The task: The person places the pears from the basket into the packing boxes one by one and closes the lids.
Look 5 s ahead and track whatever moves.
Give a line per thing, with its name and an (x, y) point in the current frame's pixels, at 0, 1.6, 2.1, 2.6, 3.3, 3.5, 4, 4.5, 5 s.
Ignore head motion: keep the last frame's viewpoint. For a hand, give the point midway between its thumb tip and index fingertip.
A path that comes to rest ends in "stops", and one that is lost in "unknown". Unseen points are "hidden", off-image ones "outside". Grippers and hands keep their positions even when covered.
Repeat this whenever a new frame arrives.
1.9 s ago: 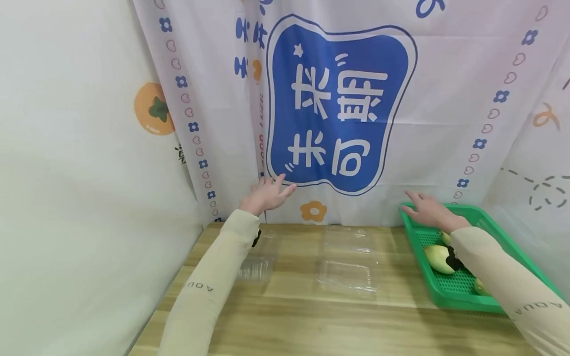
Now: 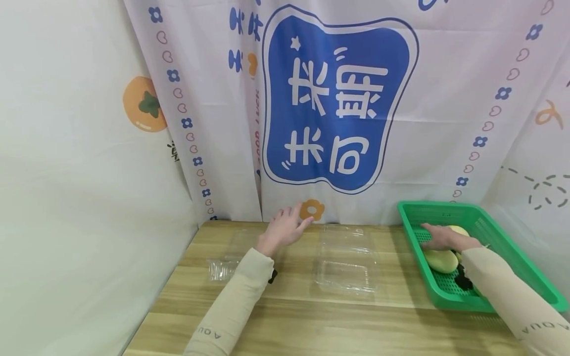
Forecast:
pale yellow pear: (441, 260) (441, 260) (441, 260) (444, 261) (448, 251) (448, 249) (447, 243) (438, 235) (422, 232)
left hand: (300, 210) (306, 232) (308, 243) (309, 246) (310, 251) (311, 251) (311, 254) stops

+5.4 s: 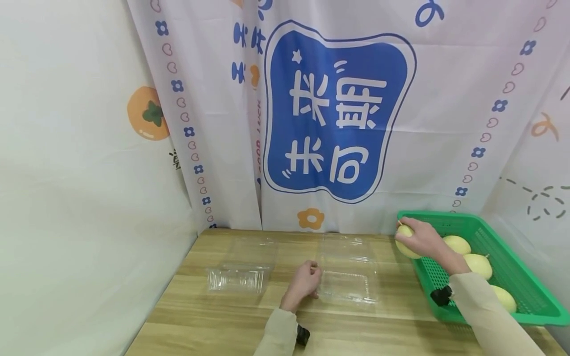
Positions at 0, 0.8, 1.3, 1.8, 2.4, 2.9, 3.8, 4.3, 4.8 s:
pale yellow pear: (410, 242) (388, 251) (379, 259) (368, 266) (361, 271) (357, 276) (358, 285) stops
right hand: (389, 231) (369, 244) (358, 249) (348, 256) (338, 260) (334, 262) (336, 269) (338, 271) (344, 260)

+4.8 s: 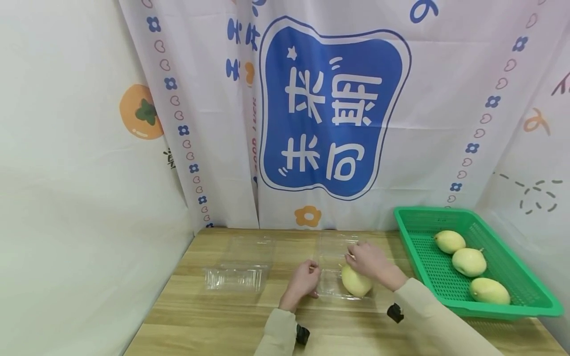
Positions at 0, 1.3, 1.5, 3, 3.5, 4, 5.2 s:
right hand: (342, 258) (361, 230) (371, 225) unknown

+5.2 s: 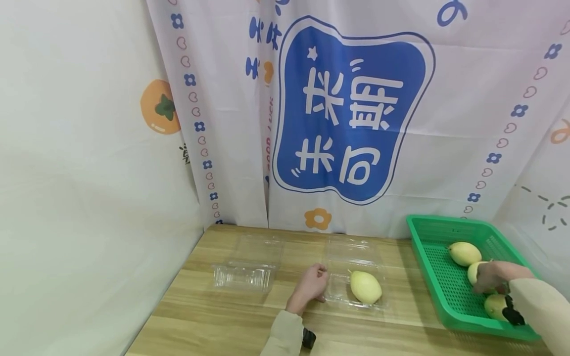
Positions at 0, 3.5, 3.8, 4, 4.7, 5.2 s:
pale yellow pear: (500, 308) hidden hidden (476, 262) (453, 255) (433, 253)

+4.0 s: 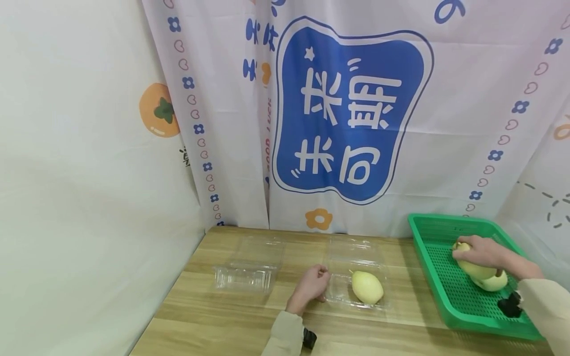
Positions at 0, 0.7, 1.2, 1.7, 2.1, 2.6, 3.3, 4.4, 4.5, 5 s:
pale yellow pear: (476, 262) (452, 255) (432, 253) (406, 254) (385, 260) (367, 266) (356, 269) (342, 274) (341, 275) (341, 280)
right hand: (445, 246) (424, 249) (407, 245) (384, 250) (365, 255) (349, 260) (336, 267) (323, 279) stops

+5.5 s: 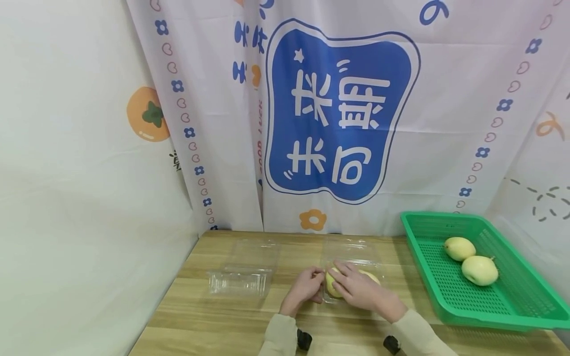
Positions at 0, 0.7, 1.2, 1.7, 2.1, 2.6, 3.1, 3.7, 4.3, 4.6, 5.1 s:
left hand: (318, 273) (318, 274) (318, 272) (317, 271) (318, 268) (317, 258) stops
right hand: (322, 276) (341, 267) (353, 263) (361, 258) (363, 256) (364, 256) (363, 256) (365, 258) (367, 255) stops

